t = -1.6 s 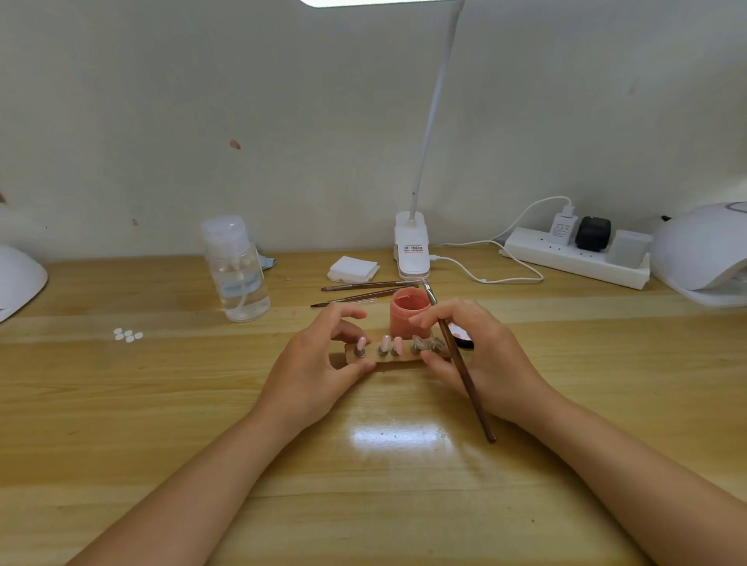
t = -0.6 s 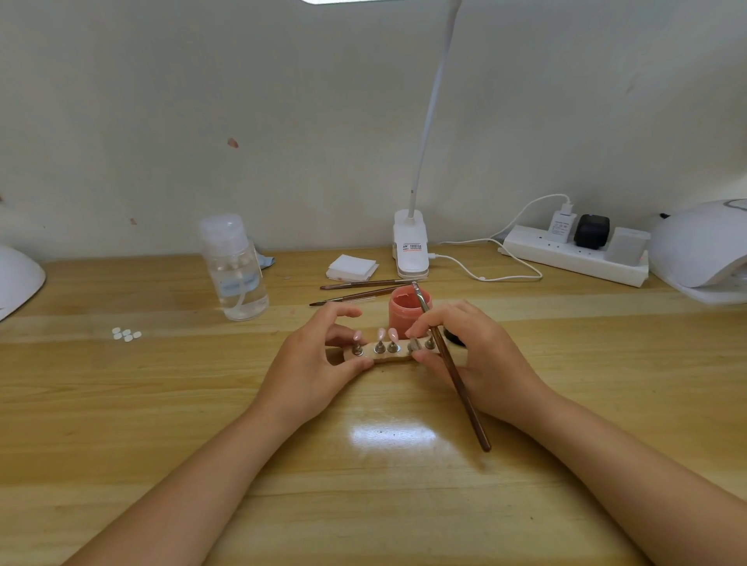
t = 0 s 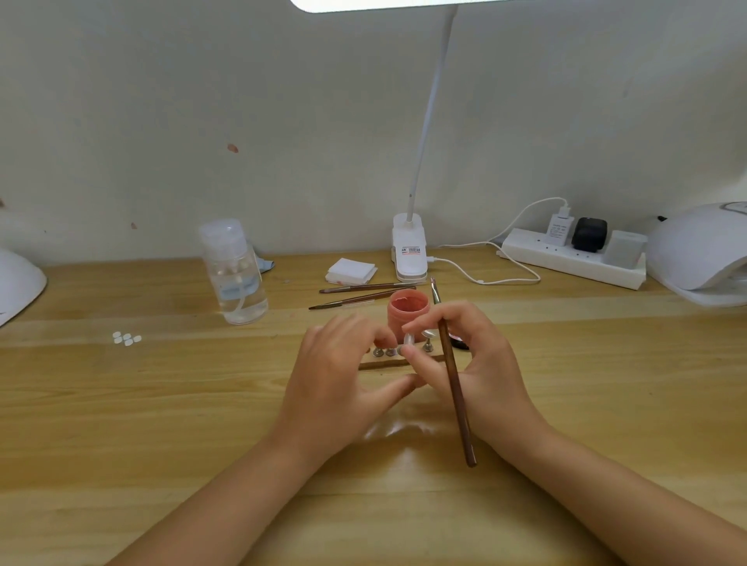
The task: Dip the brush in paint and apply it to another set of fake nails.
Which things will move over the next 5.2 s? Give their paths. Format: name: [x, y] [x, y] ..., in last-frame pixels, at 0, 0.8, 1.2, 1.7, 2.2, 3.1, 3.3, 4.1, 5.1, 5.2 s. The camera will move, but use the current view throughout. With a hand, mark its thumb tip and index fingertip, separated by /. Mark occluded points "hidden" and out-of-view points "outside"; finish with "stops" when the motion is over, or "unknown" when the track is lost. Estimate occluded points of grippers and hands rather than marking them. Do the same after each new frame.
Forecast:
brown-handled nail brush: [453, 373] [531, 320] [463, 250] [433, 257] [477, 249] [497, 244] [504, 272] [496, 377] [491, 374] [498, 377]
fake nail on metal peg: [409, 342] [398, 344] [394, 341] [394, 343] [396, 345] [397, 346] [397, 348] [398, 356] stops
left hand: [427, 372]/[398, 348] [393, 357]/[406, 340] [392, 355]/[406, 344] [394, 354]/[408, 343] [397, 355]/[409, 341] [396, 356]/[411, 342] [397, 357]/[412, 346] [393, 365]/[405, 356] stops
right hand: [400, 349]/[413, 333] [494, 263]/[443, 280] [415, 241]/[434, 273] [404, 266]/[418, 283] [446, 250]/[456, 263] [464, 239]/[471, 251] [466, 239]/[456, 273] [444, 325]/[423, 359] [433, 325]/[420, 361] [439, 329]/[424, 371]

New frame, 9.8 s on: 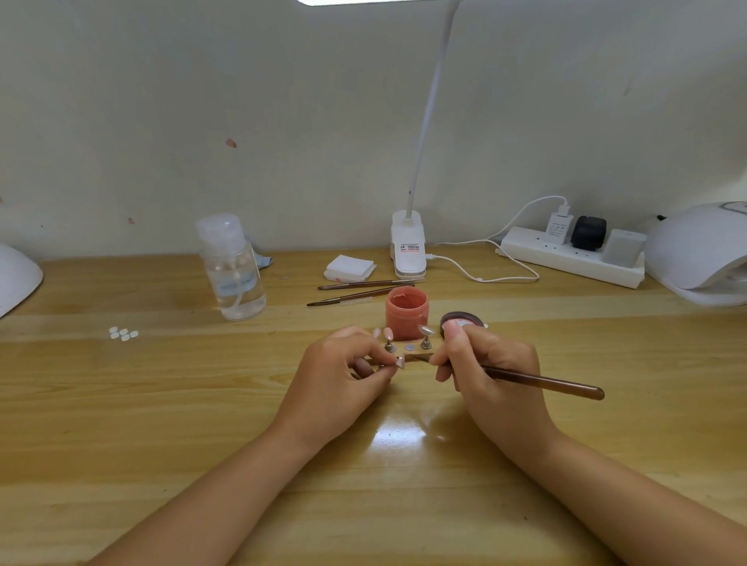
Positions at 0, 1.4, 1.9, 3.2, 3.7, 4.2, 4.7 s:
left hand: [398, 367]/[404, 366] [397, 367]/[399, 366] [396, 367]/[400, 366] [395, 361]/[411, 356] [388, 356]/[414, 348] stops

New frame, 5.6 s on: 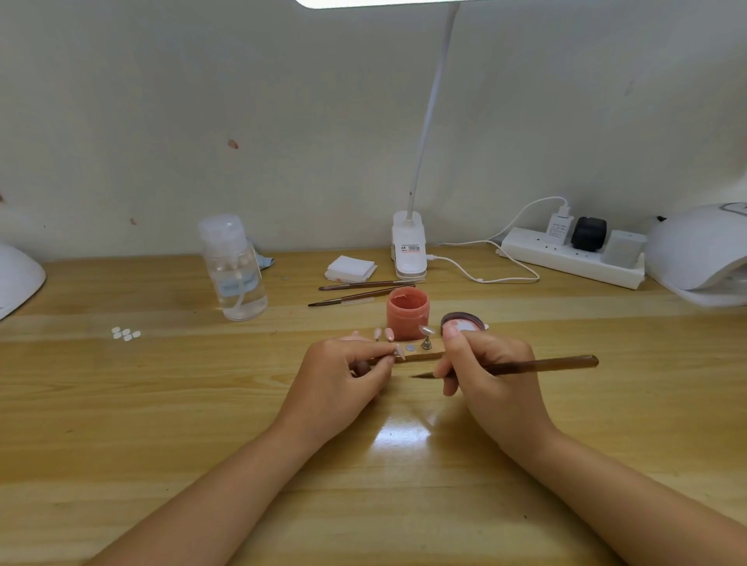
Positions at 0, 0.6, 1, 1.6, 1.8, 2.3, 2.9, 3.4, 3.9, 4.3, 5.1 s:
brown-handled nail brush: [504, 369] [466, 363] [465, 369] [475, 362] [477, 360] [477, 359] [462, 360] [457, 360] [478, 353] [475, 354] [481, 355]
fake nail on metal peg: [399, 350] [405, 346] [407, 345] [419, 340] [423, 335] [423, 332] [419, 341] stops
fake nail on metal peg: [427, 335] [427, 335] [427, 335] [427, 335] [427, 335] [427, 335] [427, 335] [427, 335] [427, 335] [440, 342] [447, 333]
left hand: [389, 357]/[409, 344] [403, 360]/[419, 345] [405, 360]/[418, 346] [383, 350]/[389, 298] [379, 353]/[349, 280] [377, 349]/[358, 292] [385, 353]/[377, 289] [383, 355]/[376, 293] [382, 354]/[375, 294] [381, 355]/[375, 297] [379, 349]/[361, 282]
right hand: [440, 325]/[434, 372] [393, 361]/[418, 324] [398, 360]/[420, 327] [407, 349]/[431, 328] [411, 344]/[438, 324] [413, 340]/[438, 325] [412, 348]/[423, 330] [410, 348]/[417, 334] [438, 355]/[439, 327] [428, 348]/[444, 332] [433, 340]/[454, 324]

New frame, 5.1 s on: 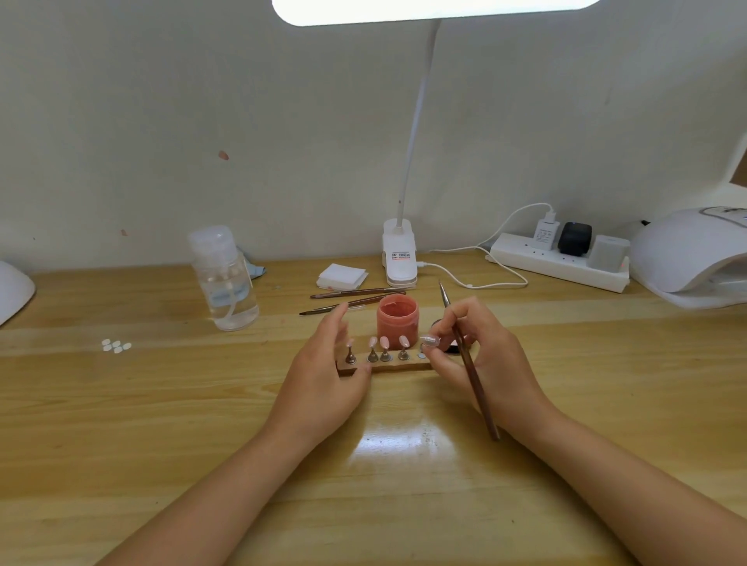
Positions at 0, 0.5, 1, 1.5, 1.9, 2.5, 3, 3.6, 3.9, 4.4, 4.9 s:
brown-handled nail brush: [468, 361] [451, 384] [464, 367] [489, 274] [425, 263] [450, 252] [463, 254] [481, 252] [490, 247] [503, 376] [492, 377]
fake nail on metal peg: [430, 342] [404, 357] [380, 350] [375, 355] [379, 347] [382, 355] [382, 357] [382, 356] [384, 357] [386, 362] [388, 366]
left hand: [369, 357]/[350, 291] [402, 378]/[422, 342] [387, 364]/[393, 349] [391, 368]/[389, 365] [389, 364]/[392, 355] [389, 368]/[391, 360] [389, 369]/[390, 360] [388, 368]/[390, 360] [388, 369]/[391, 361] [388, 371]/[395, 365] [390, 374]/[398, 368]
right hand: [421, 347]/[441, 331] [399, 368]/[413, 345] [406, 343]/[426, 328] [437, 250]/[439, 274] [380, 262]/[407, 282] [414, 237]/[428, 269] [433, 238]/[441, 268] [454, 241]/[457, 265] [462, 227]/[461, 254] [422, 327]/[417, 351] [438, 327]/[419, 367]

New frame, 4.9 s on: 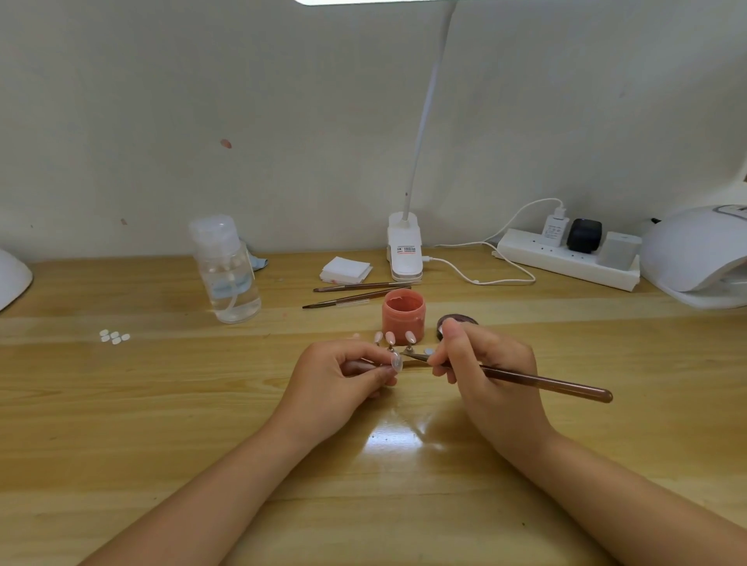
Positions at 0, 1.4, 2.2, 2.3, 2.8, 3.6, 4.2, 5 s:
right hand: [449, 323]/[429, 364] [452, 327]/[432, 378] [444, 324]/[423, 367] [450, 326]/[431, 377] [453, 330]/[432, 379] [446, 329]/[427, 380] [451, 326]/[427, 373] [456, 329]/[438, 384]

